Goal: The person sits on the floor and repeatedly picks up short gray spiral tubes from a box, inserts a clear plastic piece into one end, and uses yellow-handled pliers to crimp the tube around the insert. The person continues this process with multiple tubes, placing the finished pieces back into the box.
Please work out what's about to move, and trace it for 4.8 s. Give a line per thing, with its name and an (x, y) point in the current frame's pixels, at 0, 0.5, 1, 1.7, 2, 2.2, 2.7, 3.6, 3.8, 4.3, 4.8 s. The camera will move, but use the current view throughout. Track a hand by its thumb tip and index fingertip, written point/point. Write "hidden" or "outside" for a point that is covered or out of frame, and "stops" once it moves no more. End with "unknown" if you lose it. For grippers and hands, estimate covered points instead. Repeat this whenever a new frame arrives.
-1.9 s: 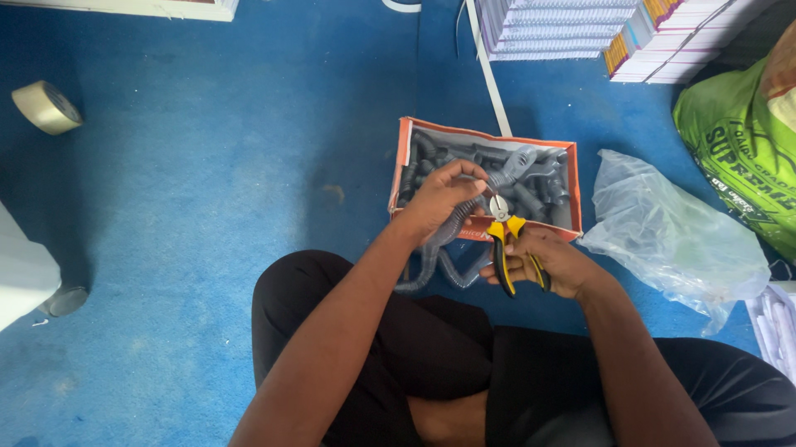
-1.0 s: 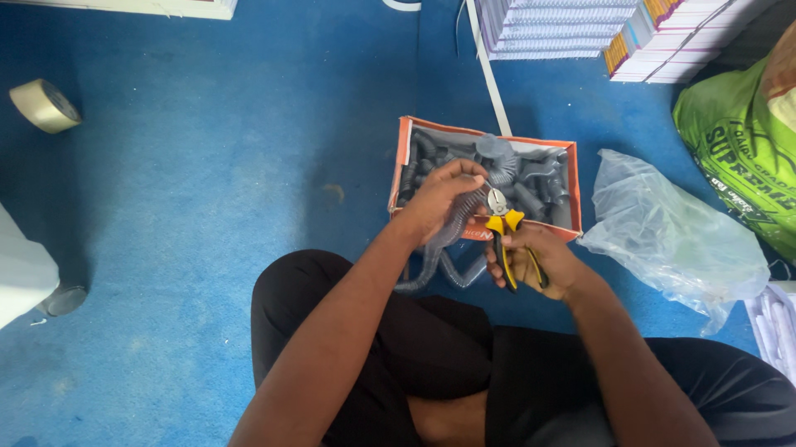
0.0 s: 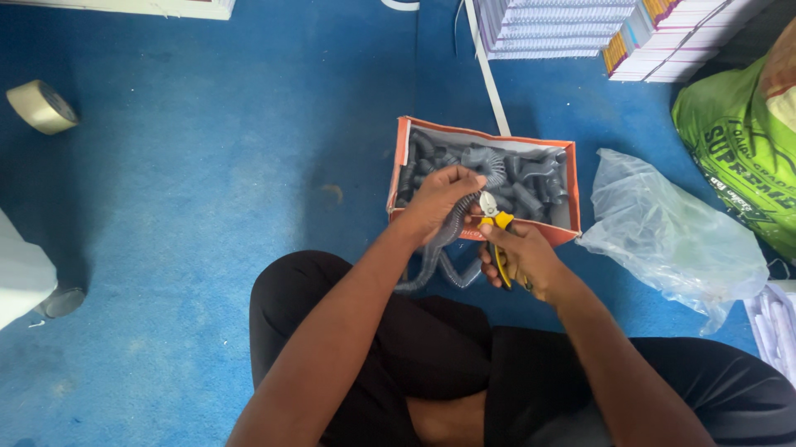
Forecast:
yellow-handled cutting pliers: (500, 233) (503, 238) (528, 255) (519, 258) (516, 264) stops
long gray spiral tube: (437, 242) (427, 245) (425, 247) (429, 242) (432, 245) (434, 246) (444, 250) (429, 257) stops
left hand: (481, 180)/(479, 184) (467, 170)/(457, 176) (465, 168)/(465, 178) (455, 146)/(476, 173) (456, 153)/(480, 171) (470, 158)/(489, 171) (489, 172)/(498, 183) (493, 201)/(500, 194) (487, 189)/(491, 190) (497, 207)/(489, 207) (494, 203)/(490, 210)
right hand: (484, 226)/(483, 241) (488, 244)/(499, 262) (523, 273)/(539, 277) (518, 262)/(528, 264) (510, 232)/(517, 233) (493, 236)/(496, 208) (491, 228)/(496, 222) (517, 201)/(507, 214) (512, 210)/(503, 206) (495, 221)/(489, 212) (497, 217)/(490, 210)

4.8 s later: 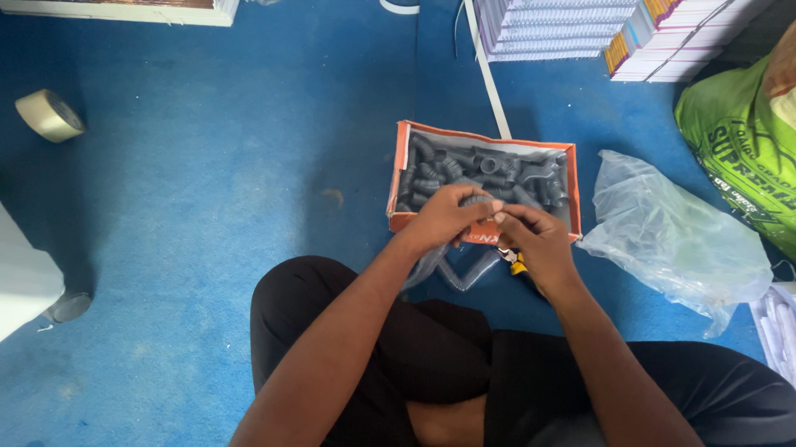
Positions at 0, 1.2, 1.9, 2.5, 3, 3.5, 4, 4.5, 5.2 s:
left hand: (497, 204)/(494, 211) (497, 204)/(494, 195) (498, 204)/(495, 196) (498, 208)/(499, 204) (498, 205)/(499, 204) (488, 208)/(485, 200) (490, 213)/(490, 209) (498, 214)/(497, 211) (490, 209)/(495, 204)
right hand: (501, 219)/(493, 211) (513, 214)/(508, 209) (527, 207)/(524, 206) (512, 216)/(509, 216) (517, 212)/(514, 211) (498, 220)/(498, 219) (489, 233)/(499, 191) (495, 228)/(499, 204) (509, 222)/(512, 201)

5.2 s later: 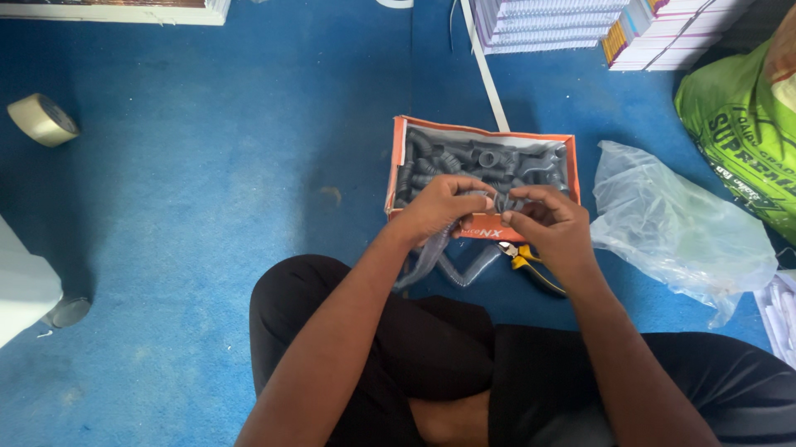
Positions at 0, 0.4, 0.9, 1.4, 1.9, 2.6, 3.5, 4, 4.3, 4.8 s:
right hand: (509, 216)/(512, 195) (498, 228)/(501, 194) (499, 222)/(499, 201) (507, 220)/(509, 199) (506, 220)/(508, 197) (497, 231)/(499, 193) (511, 219)/(511, 196) (510, 218)/(510, 192) (505, 220)/(508, 192) (499, 228)/(498, 194)

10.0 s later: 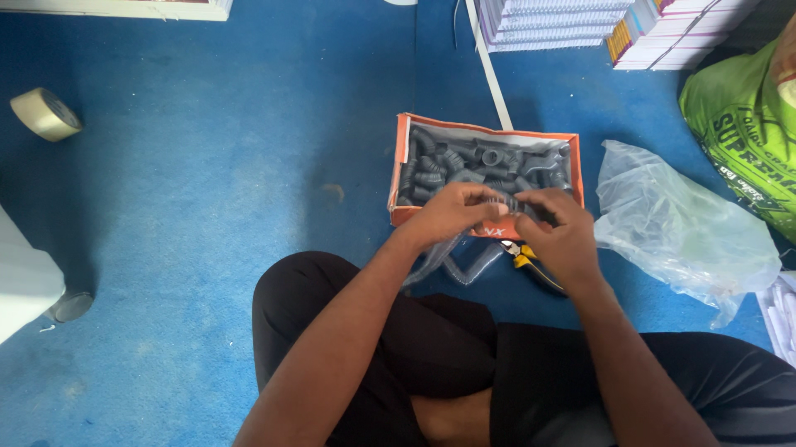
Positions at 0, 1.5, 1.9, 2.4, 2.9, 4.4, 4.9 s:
right hand: (520, 219)/(519, 198) (505, 222)/(507, 199) (515, 220)/(515, 199) (506, 225)/(506, 201) (497, 236)/(496, 205) (505, 227)/(507, 204) (497, 232)/(499, 205)

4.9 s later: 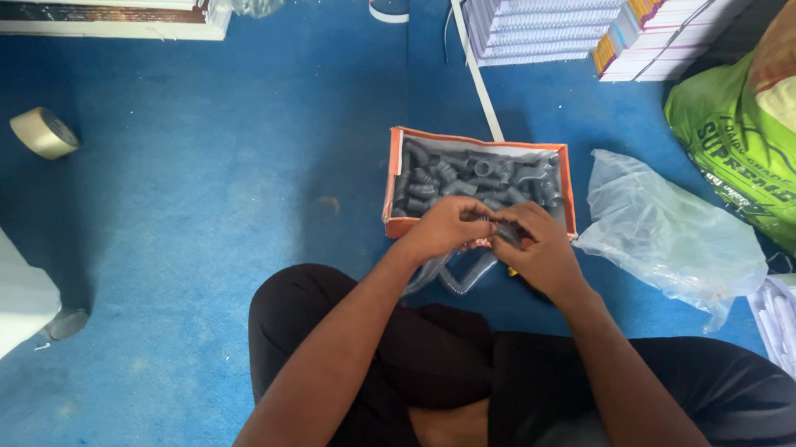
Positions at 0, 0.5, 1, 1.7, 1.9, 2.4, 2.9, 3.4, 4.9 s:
long gray spiral tube: (432, 268) (428, 270) (425, 272) (424, 276) (422, 274) (418, 276) (420, 278) stops
left hand: (493, 228)/(498, 223) (498, 232)/(499, 228) (491, 231)/(494, 230) (487, 235)/(496, 235) (478, 228)/(491, 229) (479, 234)/(482, 236) stops
right hand: (493, 242)/(494, 215) (502, 240)/(503, 217) (513, 236)/(517, 214) (498, 241)/(506, 220) (495, 237)/(503, 217) (486, 248)/(486, 222) (485, 253)/(480, 221) (494, 248)/(490, 223) (484, 250)/(483, 220)

